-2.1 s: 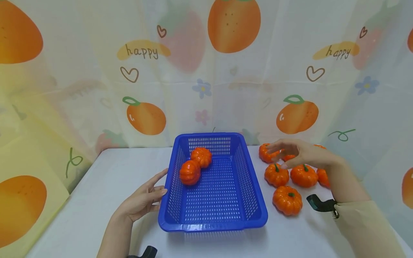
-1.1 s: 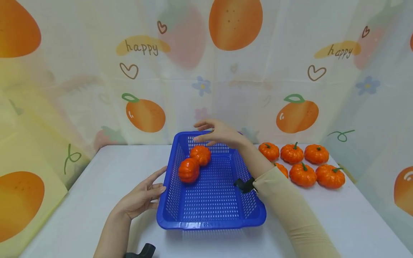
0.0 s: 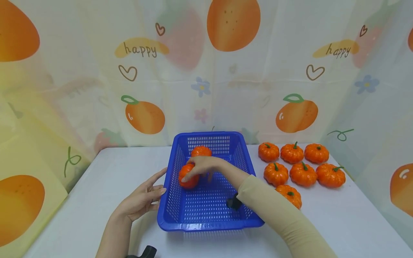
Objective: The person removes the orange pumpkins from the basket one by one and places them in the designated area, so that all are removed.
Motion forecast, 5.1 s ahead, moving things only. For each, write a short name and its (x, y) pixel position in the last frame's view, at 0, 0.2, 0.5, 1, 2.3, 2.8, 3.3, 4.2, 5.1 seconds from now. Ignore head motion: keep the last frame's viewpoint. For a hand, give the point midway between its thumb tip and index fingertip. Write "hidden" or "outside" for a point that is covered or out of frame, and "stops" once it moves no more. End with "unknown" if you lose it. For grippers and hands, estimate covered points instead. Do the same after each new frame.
small orange pumpkin: (188, 176) (189, 178) (191, 178) (191, 163) (236, 121) (270, 126) (306, 141) (324, 189) (320, 199)
right hand: (182, 171) (182, 175) (185, 176) (189, 161) (232, 122) (265, 126) (301, 142) (318, 186) (314, 193)

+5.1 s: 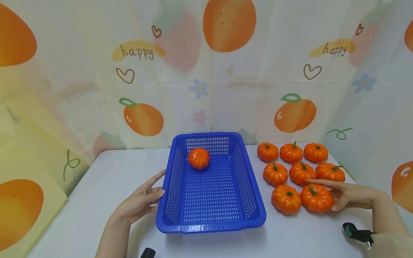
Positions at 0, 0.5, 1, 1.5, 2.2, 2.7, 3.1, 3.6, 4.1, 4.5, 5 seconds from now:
right hand: (314, 192) (316, 191) (315, 190) (319, 178) (287, 143) (247, 125) (222, 123) (197, 132) (195, 145) (196, 151) (196, 154)

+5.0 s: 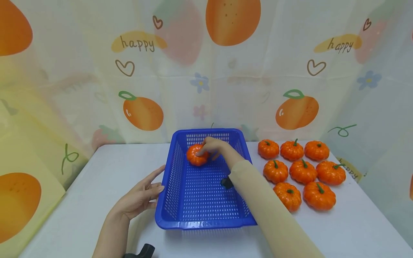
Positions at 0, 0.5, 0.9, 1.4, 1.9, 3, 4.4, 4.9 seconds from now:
small orange pumpkin: (197, 155) (198, 146) (199, 132) (206, 121) (227, 107) (307, 117) (359, 184) (355, 196)
right hand: (196, 150) (194, 143) (197, 130) (206, 114) (223, 104) (307, 114) (354, 183) (351, 192)

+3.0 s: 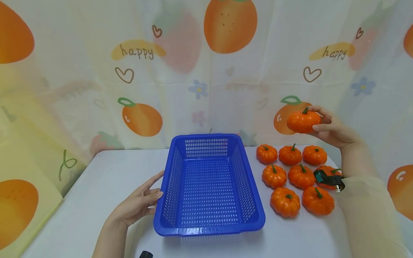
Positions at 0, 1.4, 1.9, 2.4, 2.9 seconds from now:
small orange pumpkin: (304, 122) (357, 189) (354, 201) (353, 203) (352, 204)
right hand: (304, 119) (352, 187) (350, 197) unknown

